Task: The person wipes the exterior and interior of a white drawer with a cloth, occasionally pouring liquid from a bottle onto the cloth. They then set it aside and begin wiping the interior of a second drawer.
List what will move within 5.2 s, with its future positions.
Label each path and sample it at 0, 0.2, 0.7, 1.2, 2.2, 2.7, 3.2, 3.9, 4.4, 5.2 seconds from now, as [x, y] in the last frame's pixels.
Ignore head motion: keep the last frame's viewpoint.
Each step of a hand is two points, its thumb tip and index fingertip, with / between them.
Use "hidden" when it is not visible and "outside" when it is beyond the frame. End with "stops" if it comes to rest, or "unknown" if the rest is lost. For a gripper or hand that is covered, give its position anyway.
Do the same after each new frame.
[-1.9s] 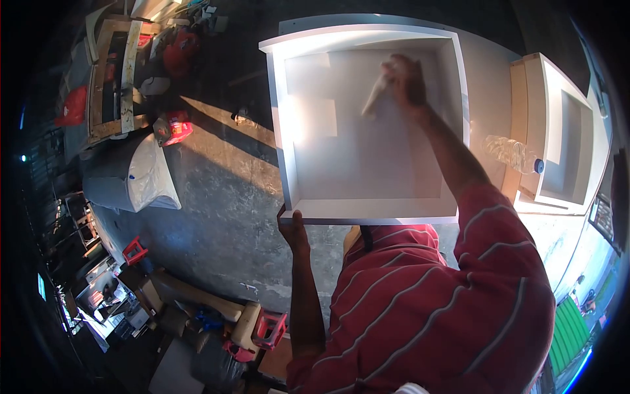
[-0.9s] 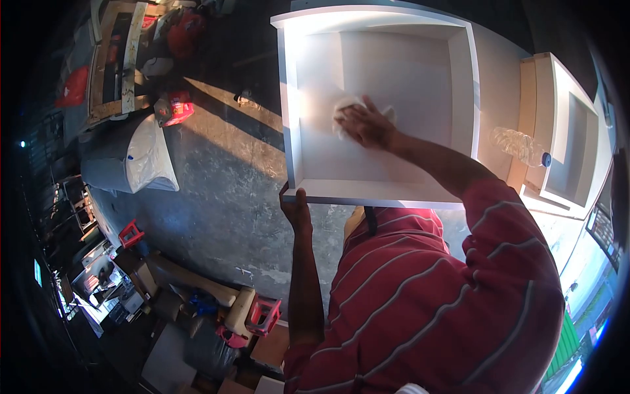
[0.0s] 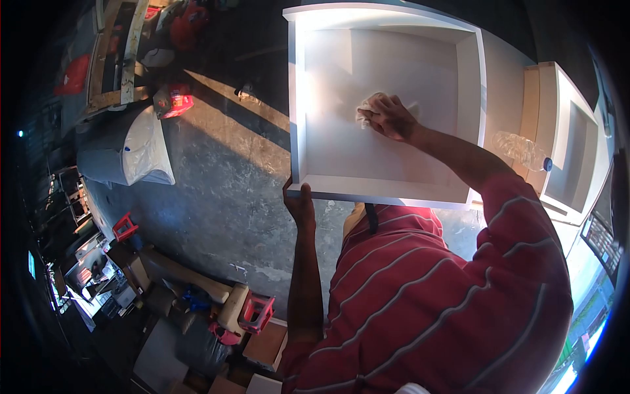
off-white wiping cloth: [374, 111] [369, 117] [334, 154] [326, 116] [372, 121] [356, 144] [352, 150] [355, 155] [357, 160] [357, 153]
right hand: [369, 112]/[361, 102] [370, 118]/[360, 108] [332, 157]/[321, 152] [340, 126]/[330, 120] [383, 102]/[373, 99] [357, 154]/[352, 151] [356, 143]/[359, 144] [361, 149]/[357, 127] [364, 155]/[353, 148] [368, 154]/[353, 146]

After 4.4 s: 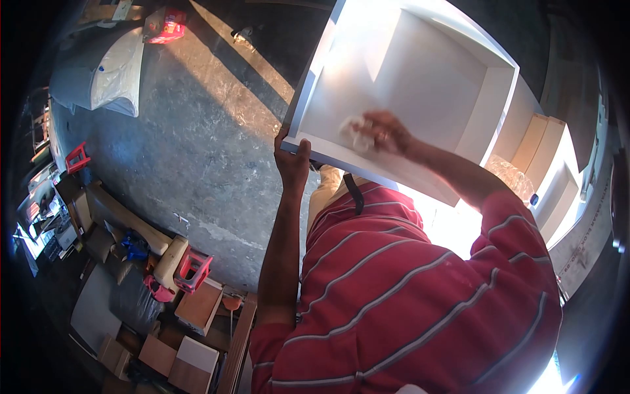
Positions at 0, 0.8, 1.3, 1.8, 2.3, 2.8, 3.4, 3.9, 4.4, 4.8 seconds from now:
off-white wiping cloth: [357, 133] [360, 126] [363, 113] [345, 79] [318, 120] [346, 15] outside [318, 52] [340, 37] [352, 22]
right hand: [367, 130]/[357, 120] [372, 131]/[359, 118] [371, 112]/[362, 97] [353, 85]/[347, 68] [323, 125]/[316, 104] [341, 15]/[347, 10] outside [319, 54]/[318, 35] [340, 46]/[343, 39] [360, 27]/[357, 16]

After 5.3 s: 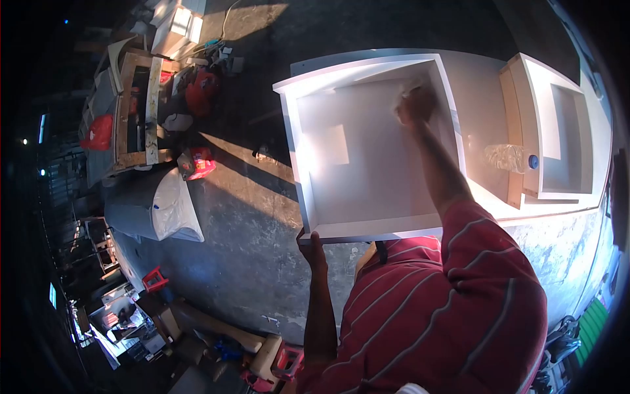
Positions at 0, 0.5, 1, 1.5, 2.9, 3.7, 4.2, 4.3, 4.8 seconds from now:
white wooden drawer: [372, 150] [372, 153] [377, 154] [379, 152] [373, 165] [411, 193] [384, 165] [380, 145] [344, 93]
off-white wiping cloth: [408, 97] [415, 82] [449, 169] [441, 80] [461, 154] [501, 327] [523, 290] [530, 282] [518, 262]
left hand: [315, 230]/[305, 224] [313, 228]/[306, 225] [316, 223]/[304, 223] [316, 224]/[295, 220] [382, 235]/[375, 223] [400, 186]/[381, 156] [387, 80]/[359, 96] [365, 58]/[335, 77] [276, 11]/[272, 19]
right hand: [399, 97]/[411, 88] [418, 90]/[417, 79] [443, 168]/[446, 163] [448, 89]/[450, 67] [492, 135]/[481, 125] [521, 337]/[528, 325] [537, 302]/[540, 292] [544, 291]/[547, 280] [543, 273]/[542, 259]

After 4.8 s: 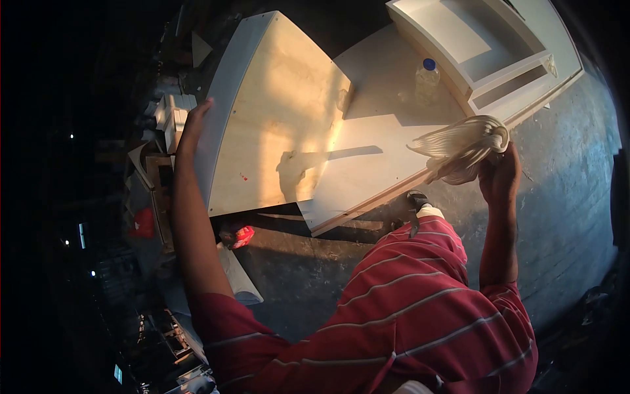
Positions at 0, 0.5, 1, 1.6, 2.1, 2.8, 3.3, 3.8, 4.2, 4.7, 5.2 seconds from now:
white wooden drawer: [271, 118] [269, 121] [281, 126] [271, 275] [316, 341] [476, 281] [500, 276] [483, 268] [480, 255] [491, 260] [505, 263]
off-white wiping cloth: [466, 145] [531, 143] [565, 150] [572, 180] [541, 8] [452, 6] [438, 11] [497, 26] [516, 47] [483, 29] [523, 44]
left hand: [208, 96]/[214, 100] [210, 83]/[218, 93] [226, 92]/[220, 103] [204, 291]/[205, 295] [287, 361]/[270, 359] [342, 218]/[309, 226] [364, 216]/[329, 227] [375, 216]/[339, 228] [383, 217]/[345, 230] [398, 226]/[359, 240] [443, 240]/[405, 254]
right hand: [505, 134]/[491, 123] [543, 139]/[531, 126] [568, 140]/[560, 131] [584, 146]/[571, 138] unknown

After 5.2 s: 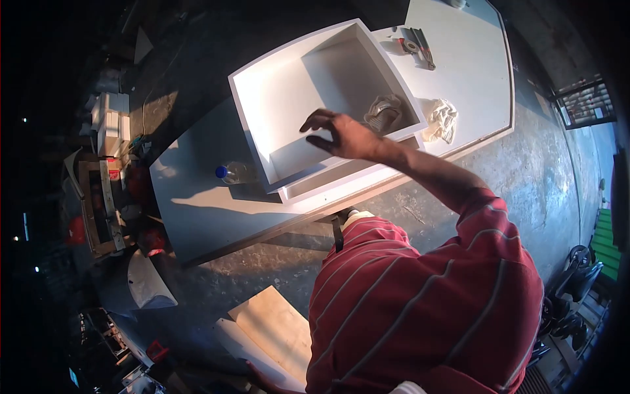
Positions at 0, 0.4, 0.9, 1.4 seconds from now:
white wooden drawer: [268, 337] [280, 363] [297, 376] outside
left hand: [199, 315]/[180, 316] [278, 369]/[256, 371] outside outside
right hand: [312, 140]/[308, 131] [299, 280]/[300, 278] [284, 324]/[279, 334] [338, 392]/[260, 324]

